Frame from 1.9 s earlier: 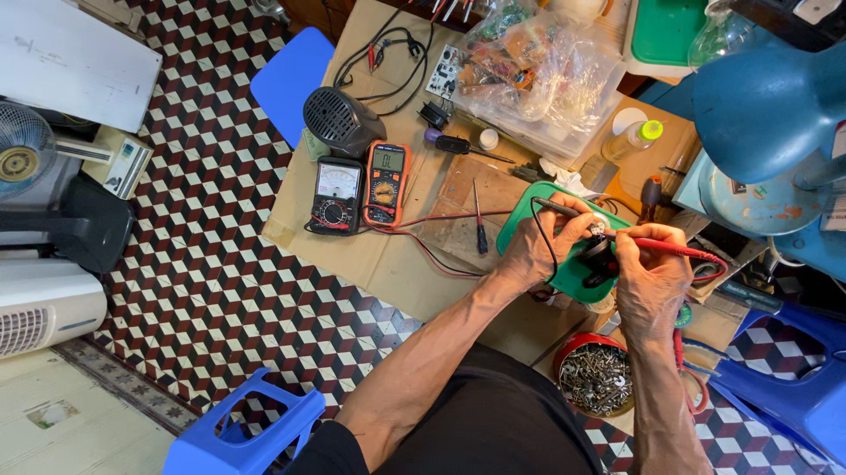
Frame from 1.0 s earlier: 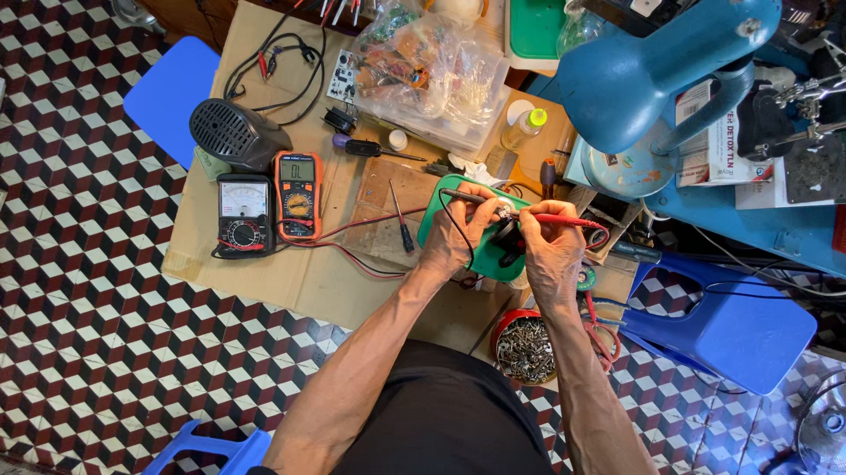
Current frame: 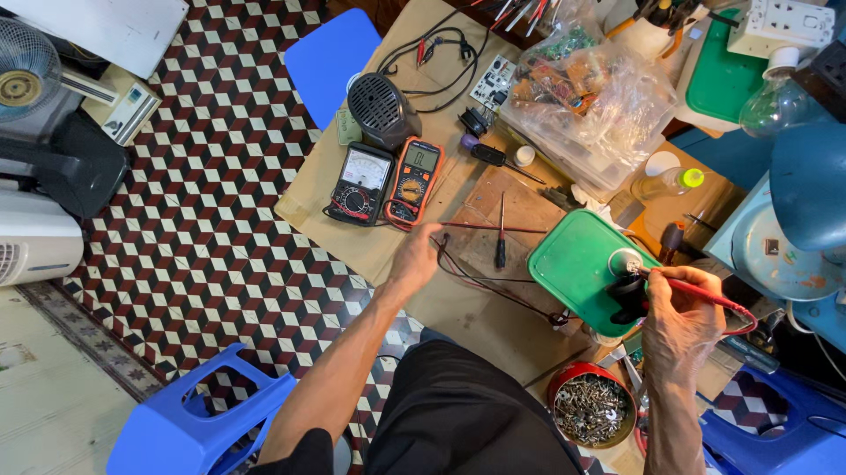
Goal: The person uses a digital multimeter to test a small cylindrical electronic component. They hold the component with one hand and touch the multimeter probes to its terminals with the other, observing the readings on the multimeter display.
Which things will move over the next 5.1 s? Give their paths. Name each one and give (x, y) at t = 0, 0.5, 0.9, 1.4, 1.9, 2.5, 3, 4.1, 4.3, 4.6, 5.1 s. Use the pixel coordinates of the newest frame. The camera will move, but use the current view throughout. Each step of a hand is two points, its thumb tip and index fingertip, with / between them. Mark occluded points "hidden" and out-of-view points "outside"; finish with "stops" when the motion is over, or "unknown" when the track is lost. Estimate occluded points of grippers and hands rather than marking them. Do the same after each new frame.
black multimeter probe: (442, 248) (442, 248) (442, 248) (442, 248) (442, 248) (442, 248) (442, 248) (442, 248) (442, 248) (443, 249) (543, 201)
left hand: (431, 245)/(435, 223) (412, 189)/(411, 201) (416, 189)/(413, 195) (417, 186)/(415, 180) (412, 189)/(412, 183) (414, 189)/(414, 186) (415, 182)/(413, 180) (435, 249)/(427, 244) (442, 260)/(430, 254) (448, 251)/(441, 243) (537, 227)/(561, 209)
right hand: (655, 274)/(670, 273) (659, 273)/(674, 274) (662, 271)/(675, 274) (661, 267)/(675, 272) (664, 265)/(678, 271) (665, 271)/(681, 272) (665, 265)/(680, 272) (656, 261)/(669, 267) (648, 254)/(662, 257) (654, 263)/(669, 263) (647, 261)/(660, 263)

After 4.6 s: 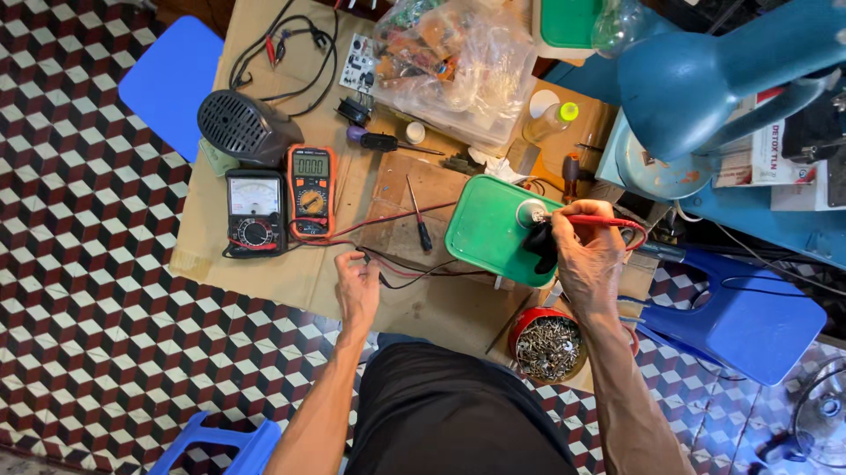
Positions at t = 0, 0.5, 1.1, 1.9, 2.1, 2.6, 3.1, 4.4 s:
black multimeter probe: (369, 261) (433, 201) (477, 198) (491, 204) (489, 203) (492, 201) (497, 201) (494, 195)
left hand: (373, 262)/(364, 256) (431, 226)/(444, 205) (496, 197)/(500, 192) (518, 207)/(520, 206) (517, 205)/(520, 205) (521, 207)/(521, 205) (523, 208)/(521, 206) (519, 205)/(521, 197)

